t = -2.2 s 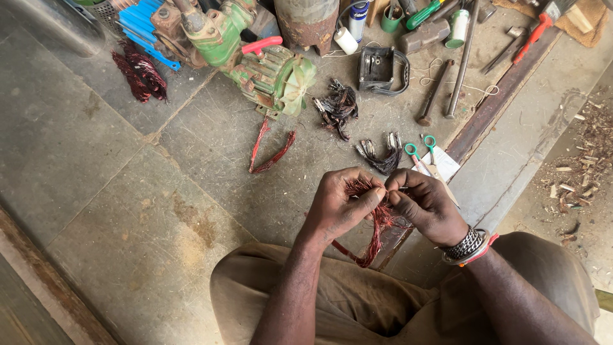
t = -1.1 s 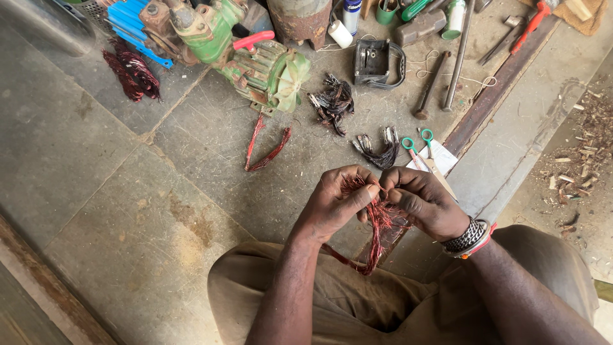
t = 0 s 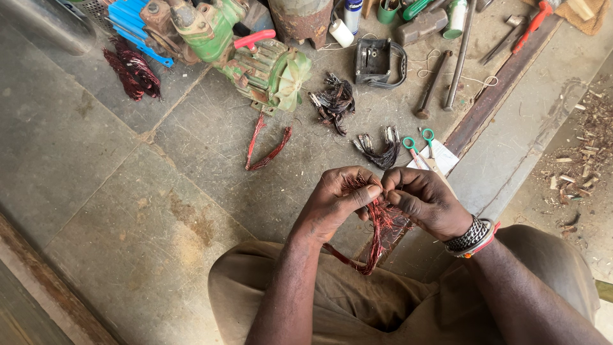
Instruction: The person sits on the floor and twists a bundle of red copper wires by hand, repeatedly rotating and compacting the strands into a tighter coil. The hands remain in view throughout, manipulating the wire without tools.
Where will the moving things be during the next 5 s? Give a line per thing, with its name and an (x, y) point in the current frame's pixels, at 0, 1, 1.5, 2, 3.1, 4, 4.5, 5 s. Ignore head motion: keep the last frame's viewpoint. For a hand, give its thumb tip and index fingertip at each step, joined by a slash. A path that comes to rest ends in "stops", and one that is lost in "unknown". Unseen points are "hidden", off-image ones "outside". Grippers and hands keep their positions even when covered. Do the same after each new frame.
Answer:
left hand: (377, 189)/(379, 190) (380, 193)/(384, 191) (378, 196)/(379, 192) (377, 196)/(379, 194) (377, 191)/(380, 189) (375, 182)/(375, 179) (372, 177)/(372, 178) (363, 173)/(365, 175)
right hand: (390, 197)/(386, 197) (397, 195)/(391, 190) (392, 200)/(387, 196) (392, 208)/(392, 199) (393, 204)/(387, 197) (388, 195)/(382, 191) (393, 200)/(391, 194) (403, 193)/(397, 201)

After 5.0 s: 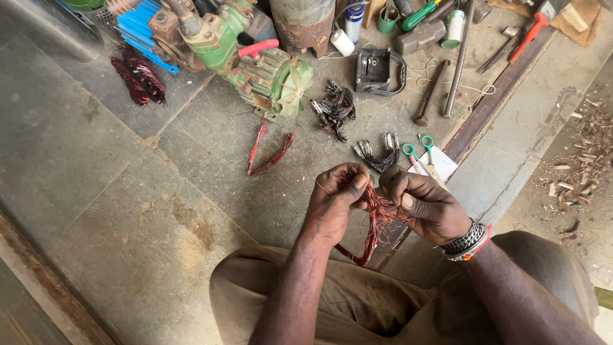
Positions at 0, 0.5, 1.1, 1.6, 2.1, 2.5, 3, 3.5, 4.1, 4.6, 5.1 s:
left hand: (366, 177)/(368, 179) (371, 181)/(372, 181) (369, 179)/(368, 179) (370, 179)/(371, 180) (377, 182)/(376, 181) (382, 185)/(381, 182) (381, 186)/(381, 184) (381, 186)/(380, 183) (382, 185)/(382, 183) (381, 184)/(384, 176) (376, 188)/(377, 173)
right hand: (405, 197)/(399, 205) (411, 198)/(408, 209) (407, 210)/(391, 186) (391, 202)/(393, 203) (387, 200)/(381, 196) (387, 202)/(382, 199) (391, 201)/(384, 196) (390, 203)/(393, 202) (391, 208)/(390, 202) (389, 200)/(382, 193) (394, 191)/(389, 185)

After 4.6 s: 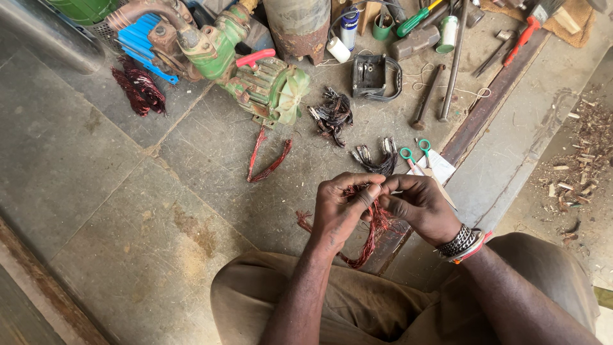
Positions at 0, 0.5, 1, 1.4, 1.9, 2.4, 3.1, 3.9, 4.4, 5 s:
right hand: (384, 203)/(378, 197) (389, 194)/(384, 188) (382, 201)/(378, 201) (385, 201)/(382, 202) (388, 201)/(385, 203) (389, 205)/(386, 206) (388, 204)/(385, 203) (384, 209)/(382, 203) stops

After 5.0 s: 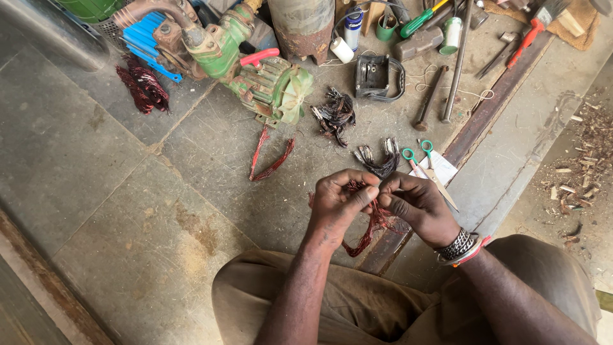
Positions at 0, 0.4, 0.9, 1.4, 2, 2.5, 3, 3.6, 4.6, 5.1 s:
left hand: (375, 190)/(374, 182) (364, 182)/(367, 167) (381, 195)/(379, 184) (379, 194)/(373, 186) (377, 196)/(372, 185) (366, 188)/(363, 179) (374, 190)/(368, 183) (360, 195)/(352, 188) (377, 201)/(366, 190) (380, 201)/(371, 178)
right hand: (385, 201)/(382, 200) (396, 190)/(392, 194) (395, 194)/(394, 192) (392, 201)/(394, 184) (388, 203)/(387, 187) (396, 197)/(400, 196) (386, 204)/(386, 190) (396, 202)/(418, 208) (391, 208)/(385, 203) (390, 207)/(390, 205)

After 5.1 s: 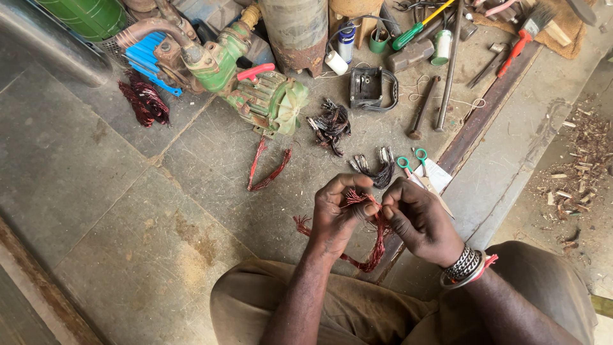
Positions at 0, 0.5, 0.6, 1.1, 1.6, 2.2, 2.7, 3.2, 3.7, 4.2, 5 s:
bundle of red copper wires: (380, 226) (382, 231) (382, 229) (376, 226) (370, 227) (362, 229) (371, 230) (368, 230) (368, 231) (369, 231) (377, 222)
left hand: (376, 207)/(367, 184) (378, 207)/(370, 190) (380, 207)/(370, 186) (370, 204)/(359, 160) (371, 205)/(329, 151) (364, 190)/(369, 183) (374, 200)/(374, 193) (375, 201)/(372, 191) (376, 200)/(373, 191) (379, 203)/(376, 196) (375, 198)/(376, 189)
right hand: (386, 212)/(387, 210) (389, 206)/(393, 204) (387, 206)/(392, 206) (385, 212)/(384, 210) (378, 216)/(379, 214) (369, 230)/(372, 228) (376, 218)/(379, 210) (376, 218)/(384, 183) (377, 218)/(384, 192) (378, 222)/(384, 195) (395, 198)/(387, 192)

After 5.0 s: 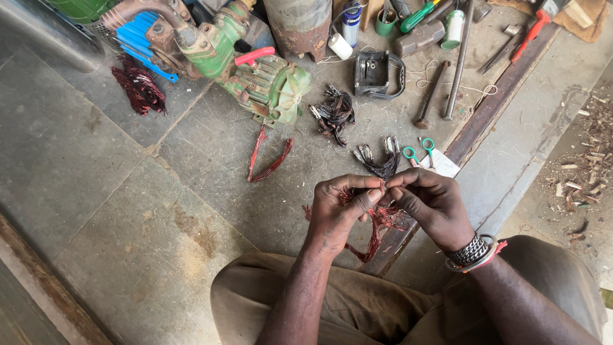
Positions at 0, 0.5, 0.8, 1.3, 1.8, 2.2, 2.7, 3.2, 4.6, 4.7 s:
right hand: (397, 193)/(388, 186) (394, 198)/(389, 192) (392, 199)/(387, 192) (390, 199)/(387, 192) (392, 196)/(393, 194) (395, 199)/(389, 187) (390, 201)/(390, 195) (391, 199)/(390, 197) (391, 207)/(381, 179) (390, 205)/(381, 181)

